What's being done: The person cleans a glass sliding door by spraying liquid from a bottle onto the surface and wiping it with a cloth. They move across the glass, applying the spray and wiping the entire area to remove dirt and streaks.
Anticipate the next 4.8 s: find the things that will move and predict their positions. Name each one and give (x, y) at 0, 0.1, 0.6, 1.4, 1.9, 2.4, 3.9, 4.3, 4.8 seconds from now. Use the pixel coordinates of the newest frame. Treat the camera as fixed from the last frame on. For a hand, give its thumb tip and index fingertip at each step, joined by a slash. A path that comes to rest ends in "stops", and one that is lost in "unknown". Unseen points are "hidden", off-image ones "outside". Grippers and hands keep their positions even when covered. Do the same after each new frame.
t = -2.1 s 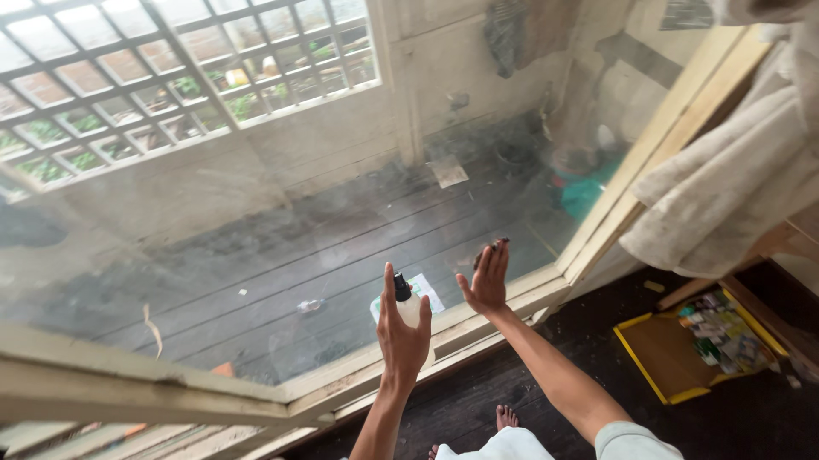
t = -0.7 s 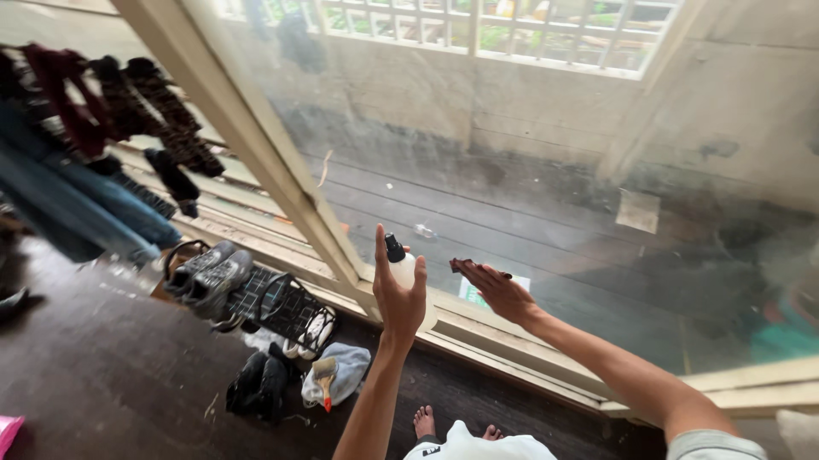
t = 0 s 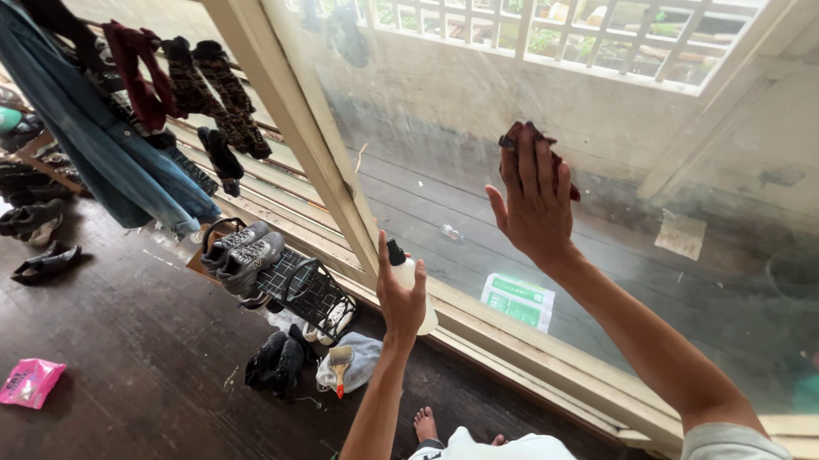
white spray bottle with black nozzle: (408, 282) (404, 280) (402, 281) (395, 228) (456, 242) (431, 241) (429, 261) (457, 263) (436, 261)
dark wiping cloth: (537, 156) (524, 164) (461, 248) (635, 213) (633, 209) (572, 199) (510, 204) (616, 251) (550, 226)
left hand: (420, 263)/(381, 232) (415, 262)/(374, 230) (413, 264)/(373, 232) (405, 207)/(375, 181) (471, 222)/(448, 188) (445, 225)/(405, 193) (443, 246)/(407, 218) (470, 243)/(436, 215) (447, 243)/(411, 218)
right hand: (489, 187)/(507, 144) (480, 197)/(495, 156) (469, 261)/(445, 241) (598, 238)/(638, 199) (600, 232)/(631, 194) (519, 231)/(546, 188) (511, 224)/(483, 199) (590, 268)/(586, 243) (514, 259)/(521, 218)

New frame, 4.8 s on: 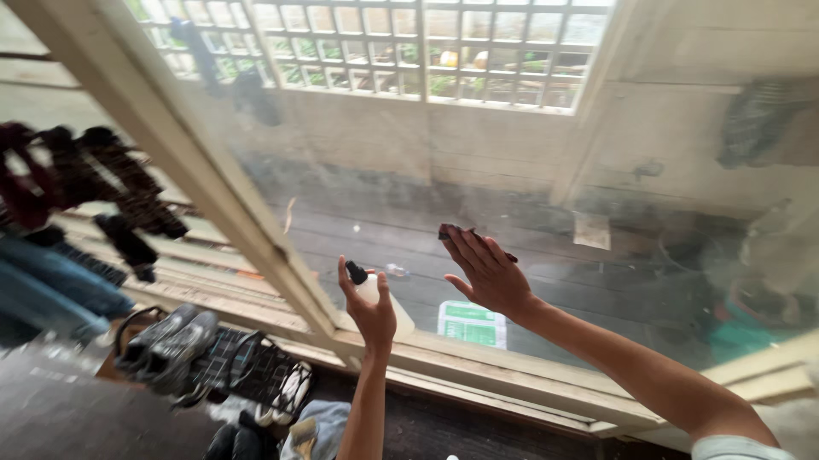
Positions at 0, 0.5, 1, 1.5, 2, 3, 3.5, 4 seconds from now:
white spray bottle with black nozzle: (374, 295) (315, 335) (295, 340) (306, 345) (316, 339) (338, 339) (339, 338) (356, 328)
dark wiping cloth: (470, 240) (349, 227) (345, 262) (348, 265) (346, 179) (370, 232) (378, 211) (406, 281)
left hand: (381, 275)/(341, 258) (319, 308)/(275, 300) (299, 314)/(250, 308) (310, 321)/(265, 311) (322, 316)/(276, 305) (344, 317)/(301, 304) (344, 315)/(301, 302) (364, 306)/(324, 289)
right hand: (446, 277)/(443, 238) (344, 263)/(328, 223) (360, 294)/(332, 264) (358, 275)/(330, 261) (356, 205)/(319, 179) (386, 243)/(352, 229) (384, 237)/(360, 210) (419, 294)/(391, 280)

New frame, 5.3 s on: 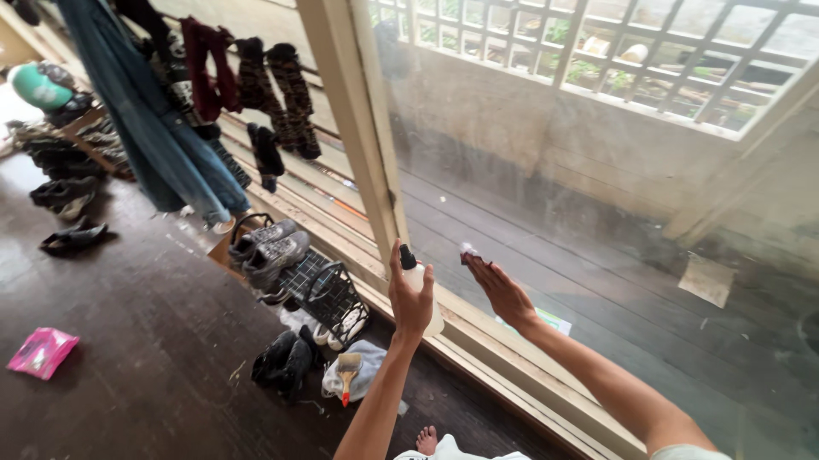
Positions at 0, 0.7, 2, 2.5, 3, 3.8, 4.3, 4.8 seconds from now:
white spray bottle with black nozzle: (417, 284) (388, 296) (379, 275) (385, 271) (381, 272) (391, 224) (390, 200) (393, 202)
dark wiping cloth: (479, 263) (457, 139) (413, 146) (412, 178) (442, 255) (479, 299) (495, 315) (505, 334)
left hand: (429, 268)/(395, 241) (397, 276)/(362, 254) (389, 255)/(356, 235) (396, 252)/(362, 230) (391, 253)/(356, 231) (400, 210)/(370, 188) (395, 181)/(369, 161) (398, 181)/(369, 158)
right hand: (492, 281)/(468, 261) (455, 168)/(442, 133) (428, 176)/(400, 141) (419, 202)/(402, 172) (450, 272)/(433, 252) (488, 293)/(474, 280) (508, 306)/(490, 291) (517, 325)/(498, 310)

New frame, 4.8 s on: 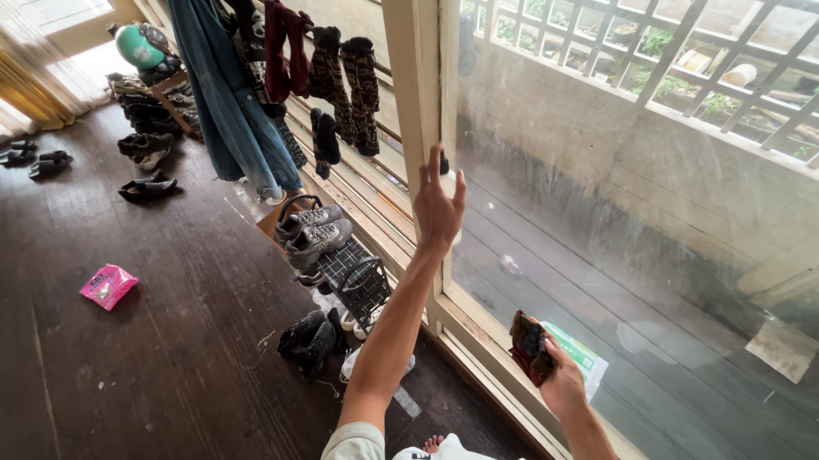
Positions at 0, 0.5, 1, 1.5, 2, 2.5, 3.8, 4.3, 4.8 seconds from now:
white spray bottle with black nozzle: (448, 190) (452, 231) (437, 266) (425, 271) (429, 278) (459, 294) (437, 265) stops
dark wiping cloth: (532, 346) (547, 305) (508, 107) (472, 221) (480, 247) (504, 148) (492, 203) (558, 100) (482, 240)
left hand: (457, 171)/(434, 143) (465, 215)/(438, 185) (449, 254)/(422, 225) (438, 256)/(412, 228) (441, 264)/(416, 235) (470, 281)/(447, 249) (451, 247)/(423, 219) stops
right hand: (547, 340)/(531, 321) (561, 312)/(558, 286) (491, 148)/(494, 102) (475, 250)/(468, 221) (491, 269)/(473, 246) (515, 182)/(495, 142) (492, 226)/(481, 196) (549, 139)/(549, 93) (486, 261)/(475, 235)

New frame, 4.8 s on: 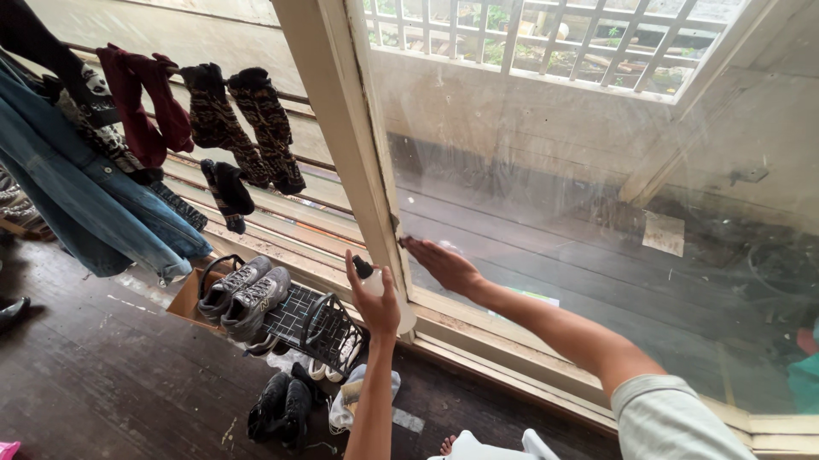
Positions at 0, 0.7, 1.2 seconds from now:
dark wiping cloth: (413, 244) (391, 100) (398, 206)
right hand: (425, 262)/(405, 243) (423, 134)/(378, 99) (405, 229)/(386, 204)

